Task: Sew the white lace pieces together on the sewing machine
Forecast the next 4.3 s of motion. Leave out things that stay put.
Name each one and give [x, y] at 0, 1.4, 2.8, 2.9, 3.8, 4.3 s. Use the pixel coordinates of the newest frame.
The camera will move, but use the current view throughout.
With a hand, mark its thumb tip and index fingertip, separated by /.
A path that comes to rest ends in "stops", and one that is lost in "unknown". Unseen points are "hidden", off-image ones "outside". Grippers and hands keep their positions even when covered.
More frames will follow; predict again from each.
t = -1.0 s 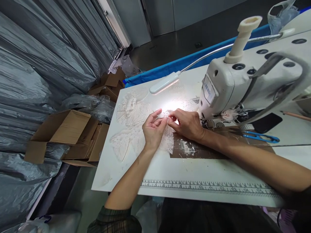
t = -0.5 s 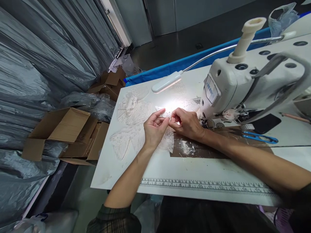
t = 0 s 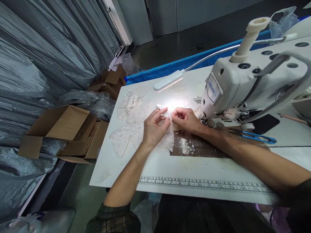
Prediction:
white lace piece: [167, 133] [167, 135] [211, 181] [214, 187] [209, 172] [209, 175]
left hand: [168, 120]/[169, 109] [170, 121]/[170, 110] [211, 187]/[201, 185] [211, 188]/[200, 186] [207, 177]/[198, 175] [207, 180]/[196, 178]
right hand: [172, 119]/[174, 121] [174, 122]/[178, 123] [225, 188]/[233, 193] [227, 191]/[236, 196] [218, 165]/[223, 171] [219, 183]/[218, 174]

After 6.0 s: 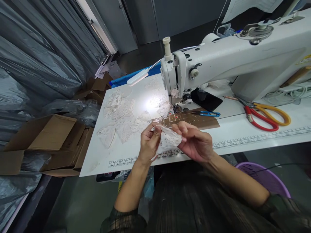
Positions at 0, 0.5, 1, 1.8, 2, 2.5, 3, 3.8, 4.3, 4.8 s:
white lace piece: [168, 140] [162, 119] [165, 122] [168, 124] [168, 125] [168, 135] [167, 130] [175, 149] [175, 148] [172, 150]
left hand: [160, 126]/[160, 134] [159, 116]/[157, 108] [163, 124]/[162, 128] [172, 131]/[172, 130] [168, 128]/[164, 121] [169, 132]/[171, 128] [164, 129]/[162, 129] [168, 132]/[161, 123] [171, 142]/[165, 123] [169, 142]/[161, 121]
right hand: [184, 139]/[188, 136] [175, 120]/[178, 118] [168, 132]/[172, 127] [171, 124]/[172, 126] [173, 120]/[172, 121] [172, 119]/[173, 124] [183, 130]/[181, 127] [168, 137]/[174, 143] [174, 130]/[177, 133] [166, 142]/[168, 145]

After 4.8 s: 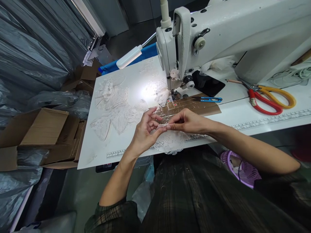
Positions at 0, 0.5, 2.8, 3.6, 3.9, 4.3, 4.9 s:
white lace piece: [171, 139] [171, 138] [160, 97] [164, 114] [166, 114] [166, 114] [169, 115]
left hand: [168, 131]/[159, 109] [162, 130]/[160, 112] [166, 112]/[168, 111] [161, 84]/[163, 85] [162, 111]/[159, 110] [160, 110]/[158, 112] [171, 119]/[167, 112]
right hand: [165, 131]/[167, 134] [170, 117]/[173, 123] [230, 126]/[231, 126] [176, 111]/[168, 109] [176, 110]/[168, 106] [179, 106]/[170, 102] [180, 108]/[170, 108]

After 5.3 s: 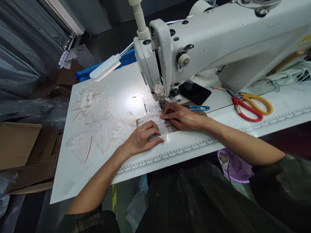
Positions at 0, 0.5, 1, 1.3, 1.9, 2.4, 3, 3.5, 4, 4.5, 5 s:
white lace piece: [156, 124] [153, 124] [154, 124] [153, 123] [156, 128] [158, 129] [159, 125] [160, 124] [160, 124] [161, 123] [161, 119]
left hand: [164, 141]/[162, 138] [161, 139]/[161, 138] [161, 139]/[164, 138] [162, 140]/[164, 138] [156, 128]/[157, 125] [159, 124]/[161, 118] [159, 118]/[162, 111] [160, 118]/[163, 111] [160, 117]/[162, 111] [161, 119]/[165, 114] [159, 116]/[163, 110]
right hand: [170, 121]/[160, 121] [170, 119]/[160, 120] [171, 119]/[160, 120] [171, 126]/[162, 127] [171, 125]/[161, 127] [170, 125]/[161, 126] [171, 121]/[161, 120] [172, 120]/[162, 120] [172, 120]/[163, 120] [171, 120]/[162, 119] [170, 117]/[161, 113]

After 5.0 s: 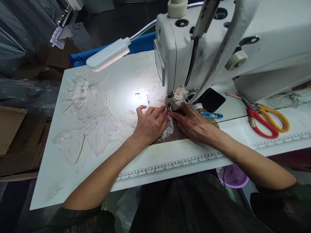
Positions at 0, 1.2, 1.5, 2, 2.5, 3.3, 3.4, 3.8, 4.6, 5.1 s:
white lace piece: [167, 124] [164, 122] [164, 121] [164, 118] [163, 117] [163, 117] [163, 116] [162, 113] [161, 109] [159, 109]
left hand: [166, 119]/[170, 113] [162, 121]/[164, 119] [170, 132]/[172, 127] [167, 125]/[167, 125] [170, 131]/[172, 126] [168, 131]/[169, 132] [168, 131]/[170, 133] [172, 135]/[171, 132] [169, 130]/[173, 125] [168, 130]/[173, 125]
right hand: [178, 122]/[168, 117] [173, 134]/[170, 132] [175, 132]/[173, 132] [176, 130]/[174, 131] [180, 120]/[169, 117] [179, 119]/[169, 116] [179, 122]/[169, 120] [177, 125]/[169, 123] [184, 114]/[173, 110] [181, 120]/[169, 118]

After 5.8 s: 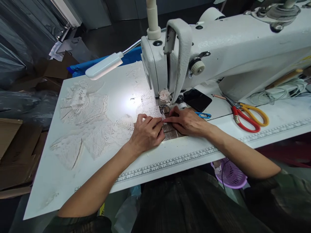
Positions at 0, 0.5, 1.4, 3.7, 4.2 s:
white lace piece: [152, 109] [150, 107] [147, 103] stops
white lace piece: [121, 129] [121, 129] [121, 129] [123, 133] [157, 142]
left hand: [162, 130]/[165, 125] [162, 128]/[163, 120] [162, 126]/[162, 114] [137, 141]/[134, 142] [169, 176]/[165, 163]
right hand: [172, 122]/[163, 121] [170, 121]/[163, 116] [174, 114]/[176, 117] unknown

